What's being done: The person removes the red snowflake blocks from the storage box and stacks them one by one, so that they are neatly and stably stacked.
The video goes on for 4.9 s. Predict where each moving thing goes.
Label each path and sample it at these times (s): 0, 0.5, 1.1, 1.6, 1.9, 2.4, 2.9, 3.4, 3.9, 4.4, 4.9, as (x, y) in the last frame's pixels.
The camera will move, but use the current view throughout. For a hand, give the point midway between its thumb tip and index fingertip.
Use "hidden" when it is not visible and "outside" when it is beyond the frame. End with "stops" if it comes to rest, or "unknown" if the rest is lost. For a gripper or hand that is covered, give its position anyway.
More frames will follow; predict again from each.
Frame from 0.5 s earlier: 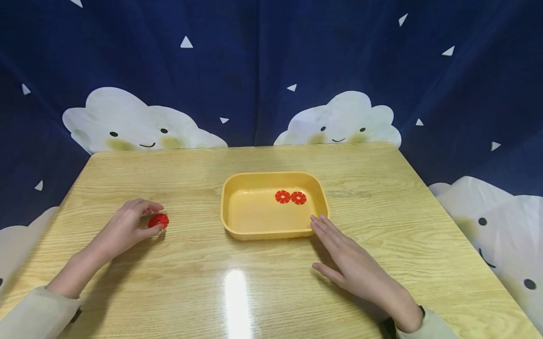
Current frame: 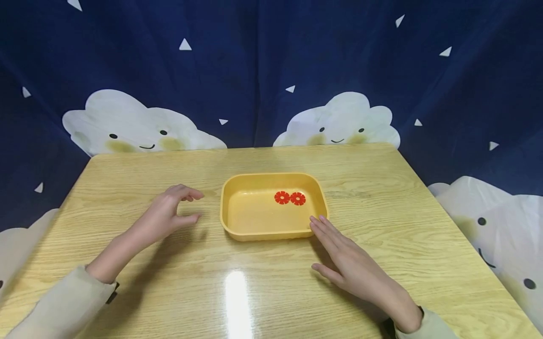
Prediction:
red snowflake block: (282, 198) (282, 198) (282, 198) (282, 198) (283, 198) (282, 199) (281, 201) (282, 202) (275, 198) (245, 199) (197, 201)
left hand: (204, 206) (248, 197) (278, 192) (285, 197) (284, 198) (284, 199) (283, 201) (283, 202) (276, 199) (244, 200) (195, 203)

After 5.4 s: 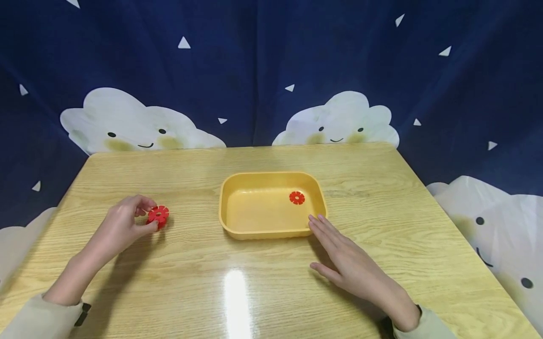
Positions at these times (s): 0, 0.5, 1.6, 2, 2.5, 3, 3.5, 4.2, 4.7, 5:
left hand: (160, 216) (155, 223) (185, 209) (219, 201) (260, 194) (289, 195) (297, 198) stops

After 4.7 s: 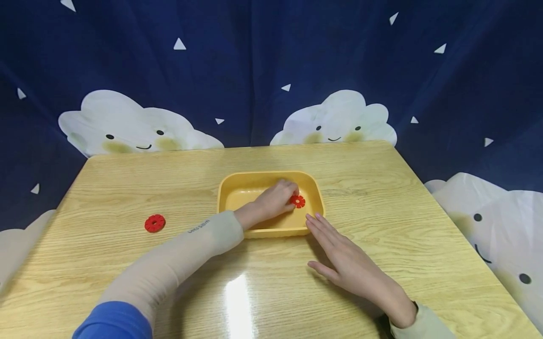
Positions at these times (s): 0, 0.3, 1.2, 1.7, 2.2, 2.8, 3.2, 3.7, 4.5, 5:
red snowflake block: (298, 202) (300, 203) (301, 205) (301, 206) (295, 202) (270, 196) (245, 193) (200, 197) (156, 213) hidden
left hand: (298, 201) (297, 199) (300, 204) (300, 205) (294, 199) (269, 194) (244, 193) (195, 198) (153, 214) unknown

